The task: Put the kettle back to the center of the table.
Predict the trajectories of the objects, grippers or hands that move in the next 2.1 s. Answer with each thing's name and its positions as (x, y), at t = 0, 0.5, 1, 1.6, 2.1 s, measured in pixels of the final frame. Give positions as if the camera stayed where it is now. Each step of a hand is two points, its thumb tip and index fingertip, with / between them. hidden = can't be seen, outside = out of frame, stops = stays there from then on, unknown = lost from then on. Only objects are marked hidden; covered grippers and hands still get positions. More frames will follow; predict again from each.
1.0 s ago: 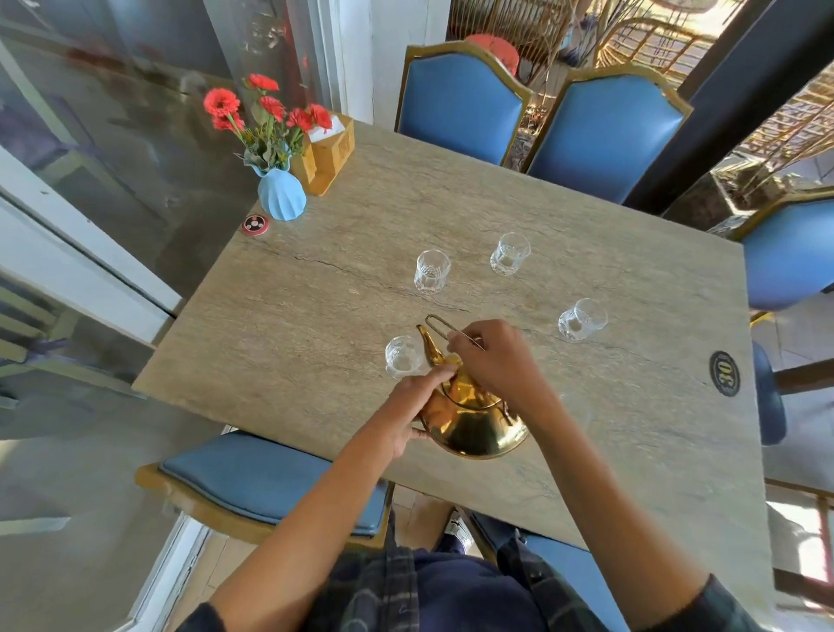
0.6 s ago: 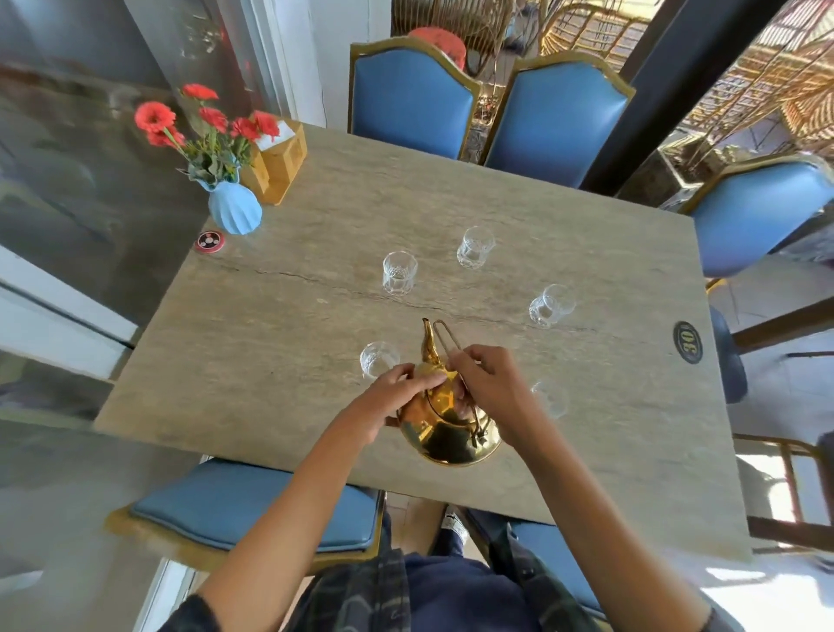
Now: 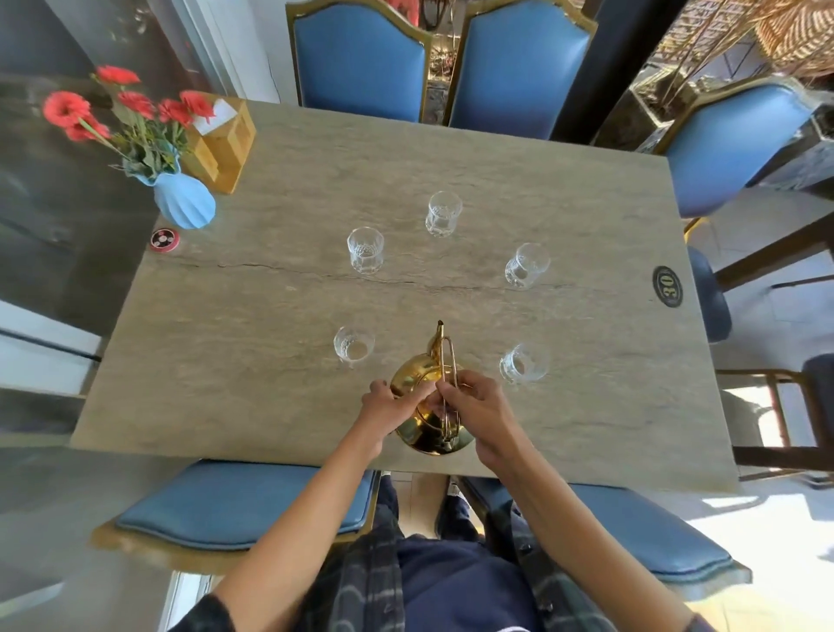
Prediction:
gold metal kettle: (433, 405) (436, 368) (446, 321) (447, 303) (449, 302)
left hand: (435, 377)/(391, 385) (445, 351)/(410, 363) (441, 311)/(430, 318) (443, 294)/(431, 302) (444, 291)/(424, 306)
right hand: (442, 388)/(434, 389) (438, 355)/(434, 354) (450, 303)/(444, 301) (454, 279)/(445, 283) (454, 271)/(447, 277)

